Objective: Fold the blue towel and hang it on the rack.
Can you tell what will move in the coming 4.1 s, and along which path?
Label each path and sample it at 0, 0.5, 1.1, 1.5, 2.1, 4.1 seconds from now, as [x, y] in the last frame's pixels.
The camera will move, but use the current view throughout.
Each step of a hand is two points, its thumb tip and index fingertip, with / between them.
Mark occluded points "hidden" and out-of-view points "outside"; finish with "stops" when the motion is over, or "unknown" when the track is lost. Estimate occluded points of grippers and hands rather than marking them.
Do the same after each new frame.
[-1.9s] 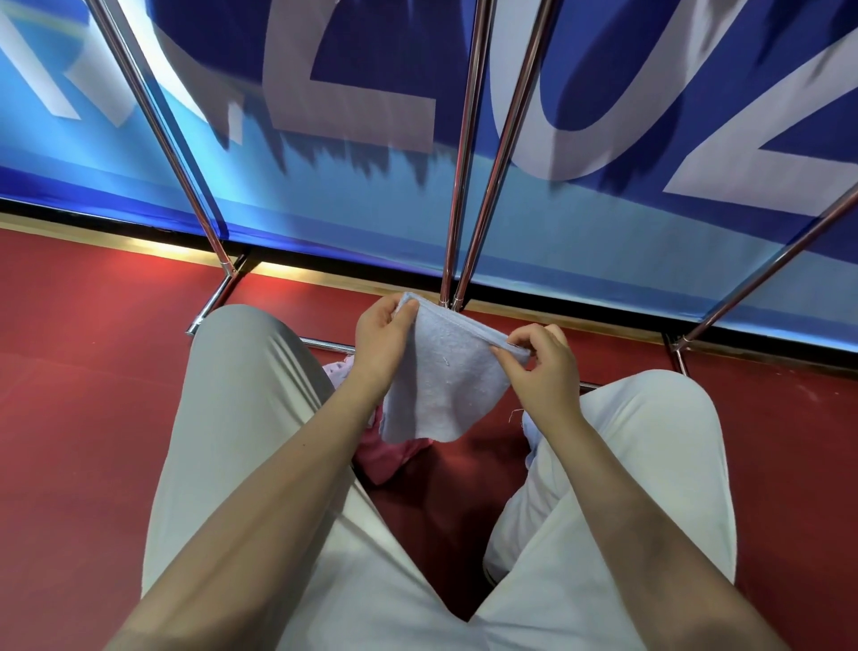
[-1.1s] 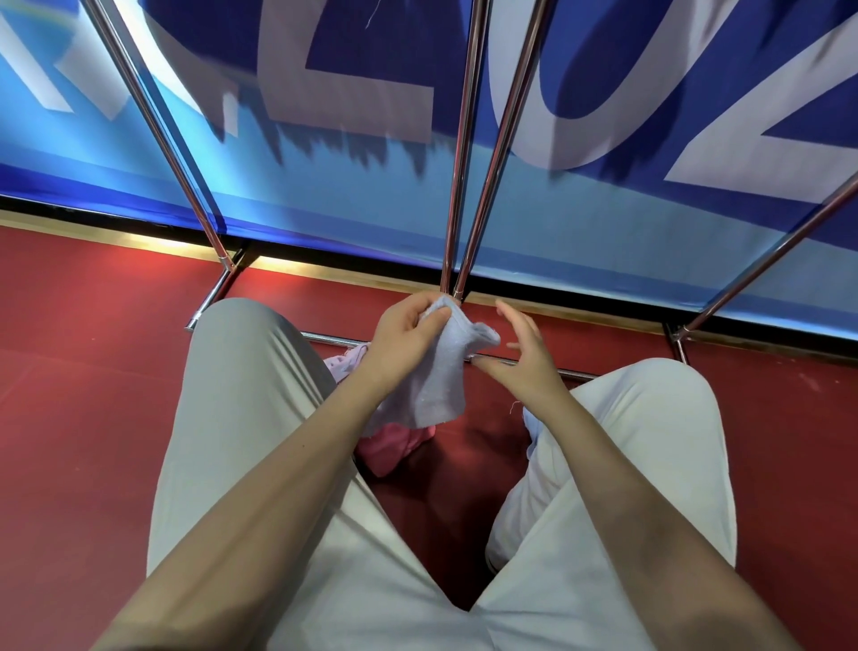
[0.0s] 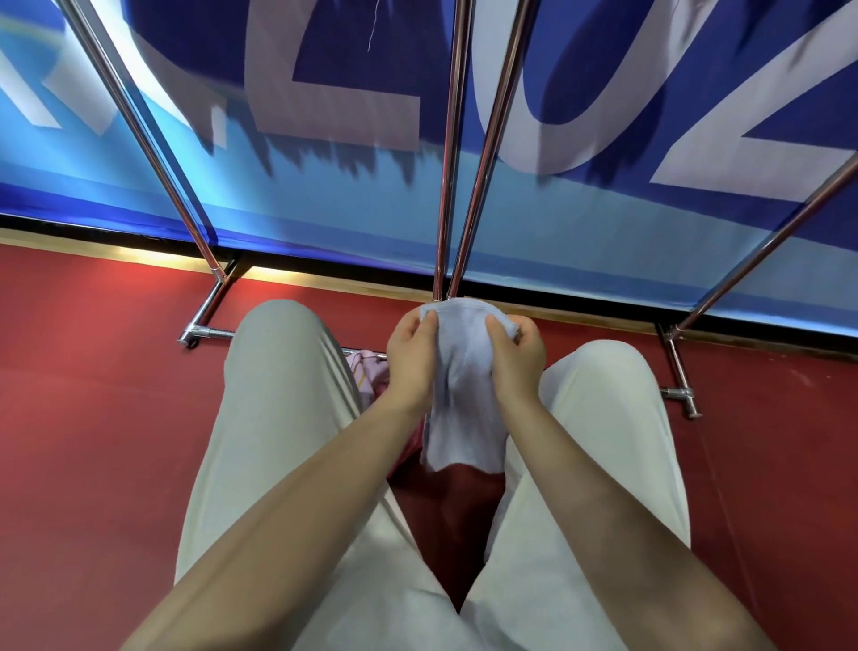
light blue towel: [464, 383] [457, 347] [460, 387] [452, 353] [396, 330] outside
left hand: [431, 315]/[447, 311] [450, 300]/[460, 300] [460, 314]/[484, 318] [441, 303]/[448, 303] [365, 261]/[376, 258] outside
right hand: [494, 320]/[496, 327] [464, 313]/[453, 306] [482, 328]/[487, 329] [451, 357]/[460, 344] [420, 375]/[418, 357] outside

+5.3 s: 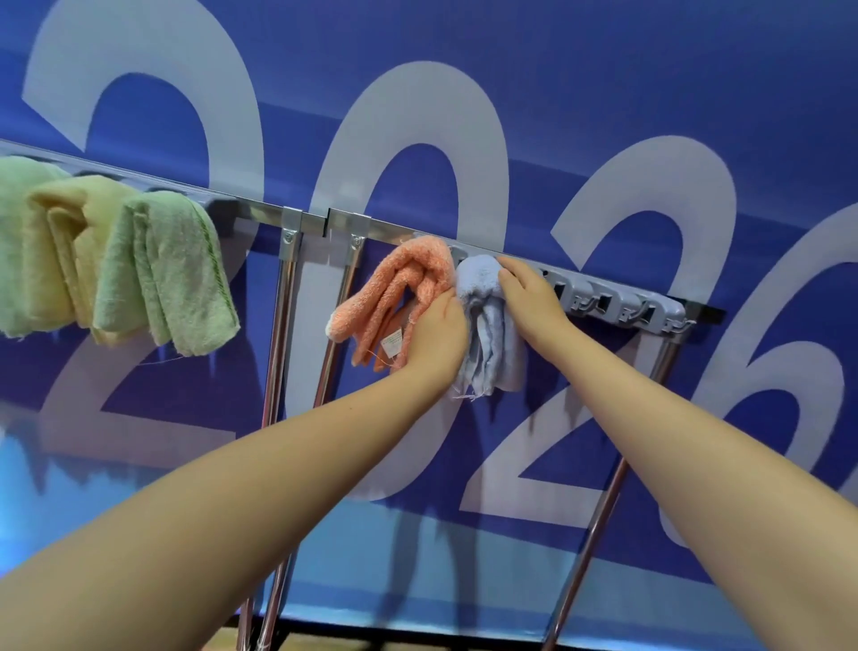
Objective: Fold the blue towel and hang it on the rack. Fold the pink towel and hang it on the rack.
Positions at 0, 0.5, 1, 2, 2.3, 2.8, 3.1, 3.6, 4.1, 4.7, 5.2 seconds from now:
light blue towel: [487, 322] [484, 321] [494, 303] [491, 326] [492, 325] [494, 348] stops
left hand: [458, 297]/[480, 298] [402, 334]/[424, 348] [471, 314]/[469, 307] [465, 285]/[477, 269] [465, 294]/[482, 310] [270, 386]/[300, 390] [101, 641]/[114, 648] outside outside outside outside
right hand: [503, 272]/[493, 258] [500, 289]/[502, 274] [499, 275]/[489, 264] [490, 271]/[478, 272] [503, 293]/[485, 305] [369, 412]/[345, 423] outside outside outside outside outside

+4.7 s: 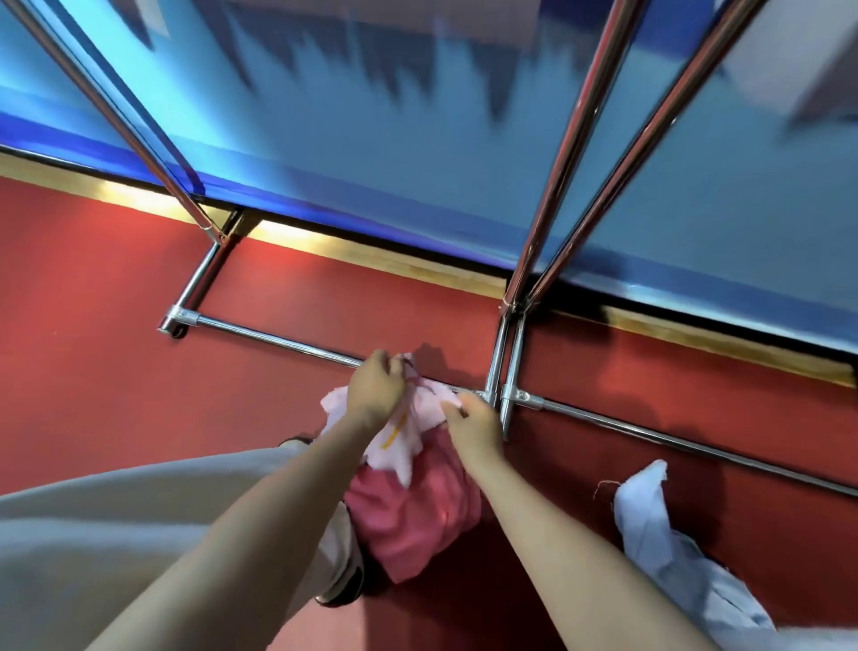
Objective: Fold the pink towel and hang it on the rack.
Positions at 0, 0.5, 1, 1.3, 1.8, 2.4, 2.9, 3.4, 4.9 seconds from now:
pale pink striped towel: [399, 419] [498, 602] outside outside [477, 642] outside outside outside outside
left hand: [394, 356]/[394, 373] [495, 436]/[540, 417] outside [541, 644]/[614, 615] [403, 535]/[426, 399] outside/[518, 560] [386, 538]/[413, 483] [478, 649]/[508, 612] [161, 509]/[191, 538]
right hand: [445, 405]/[445, 413] [577, 567]/[579, 590] outside [653, 621]/[617, 586] [595, 546]/[580, 596] [536, 544]/[519, 501] [724, 581]/[705, 602] outside outside

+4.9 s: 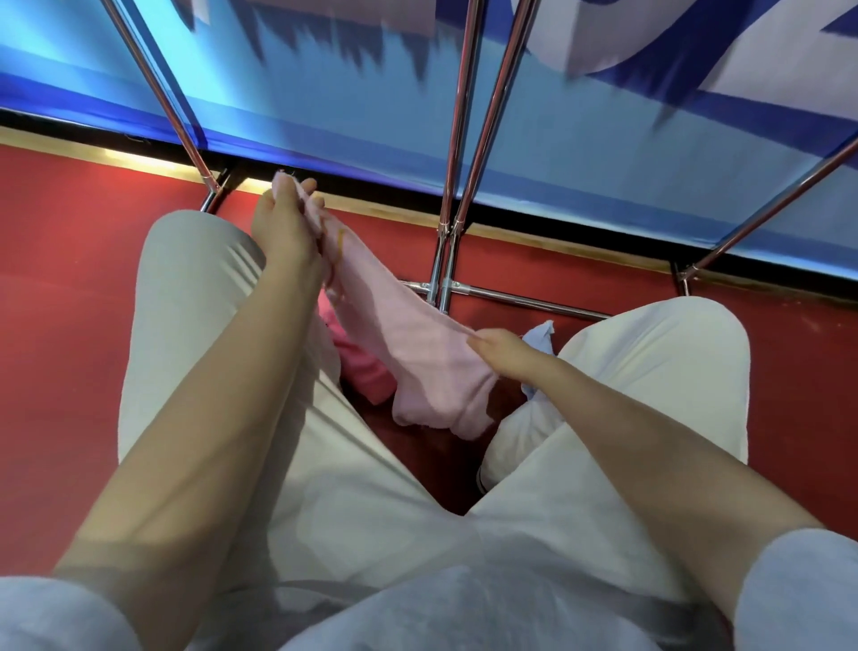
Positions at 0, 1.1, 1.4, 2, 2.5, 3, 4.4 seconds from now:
pale pink striped towel: [409, 336] [468, 334] [473, 347] [473, 316] [444, 296] [469, 348] [453, 350]
left hand: [290, 184]/[306, 186] [479, 274]/[463, 285] [480, 276]/[480, 289] [474, 235]/[482, 248] [351, 192]/[363, 191] [457, 270]/[475, 286] [398, 234]/[416, 263]
right hand: [468, 338]/[477, 356] [497, 270]/[483, 271] [498, 272]/[486, 272] [499, 301]/[491, 306] [518, 296]/[511, 308] [482, 276]/[473, 280] [513, 280]/[495, 275]

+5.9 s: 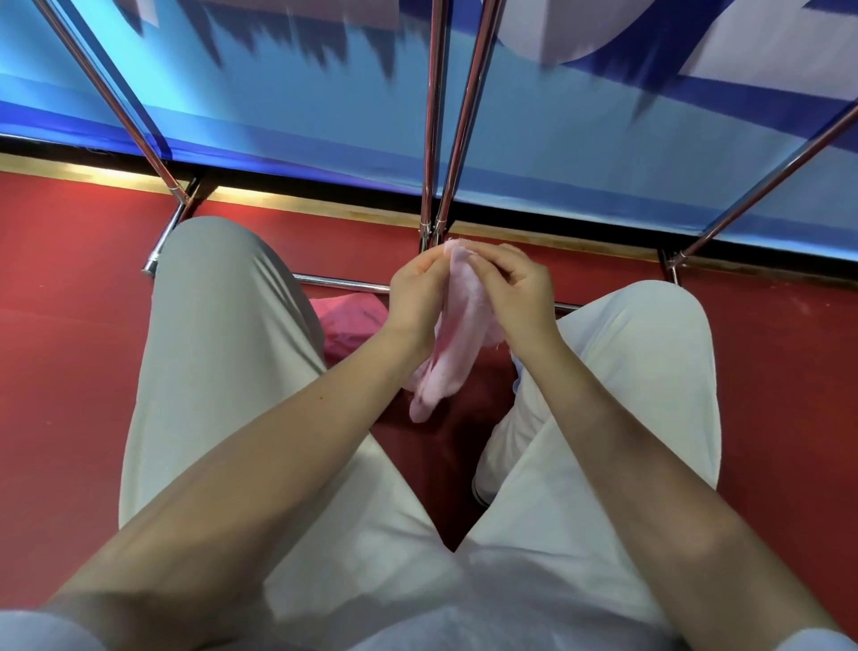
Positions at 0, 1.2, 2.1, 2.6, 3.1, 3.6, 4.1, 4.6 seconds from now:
pale pink striped towel: [456, 329] [449, 327] [348, 310] [384, 312] [365, 303] [421, 302] [421, 308] [426, 324]
left hand: [457, 252]/[469, 255] [446, 250]/[455, 267] [264, 190]/[277, 197] [325, 194]/[343, 206] [270, 194]/[280, 197] [278, 216]/[286, 223] [287, 218]/[296, 221] [347, 240]/[350, 244]
right hand: [469, 256]/[462, 239] [465, 268]/[470, 271] [441, 318]/[454, 320] [480, 328]/[482, 335] [464, 328]/[473, 333] [533, 247]/[532, 250] [549, 248]/[548, 270] [524, 280]/[523, 281]

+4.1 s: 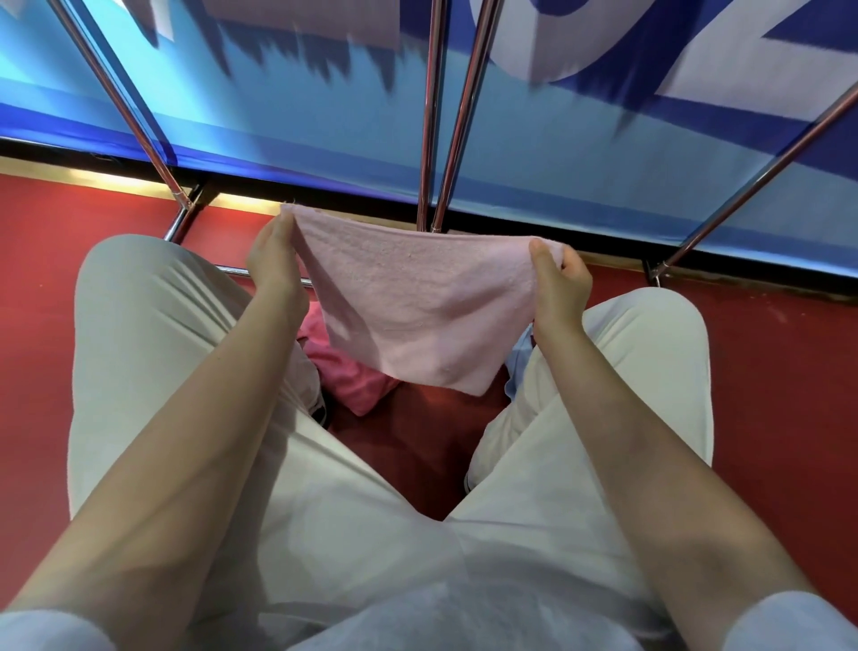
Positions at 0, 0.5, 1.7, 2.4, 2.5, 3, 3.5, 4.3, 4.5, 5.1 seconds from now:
pale pink striped towel: [418, 298] [422, 316] [400, 286] [421, 307] [424, 309] [421, 308] [402, 289] [407, 337] [415, 314] [394, 300]
left hand: [294, 212]/[303, 216] [350, 235]/[353, 238] [389, 230]/[405, 224] [415, 227]/[421, 222] [424, 226]/[429, 225] [416, 227]/[430, 236] [382, 215]/[397, 216] [410, 244]/[431, 243] [403, 245]/[413, 239] [399, 232]/[409, 231]
right hand: [536, 244]/[536, 264] [514, 276]/[513, 278] [416, 230]/[412, 222] [431, 229]/[432, 232] [433, 224]/[433, 229] [426, 222]/[427, 227] [418, 256]/[418, 233] [452, 272]/[437, 266] [459, 278]/[449, 276] [442, 291]/[449, 289]

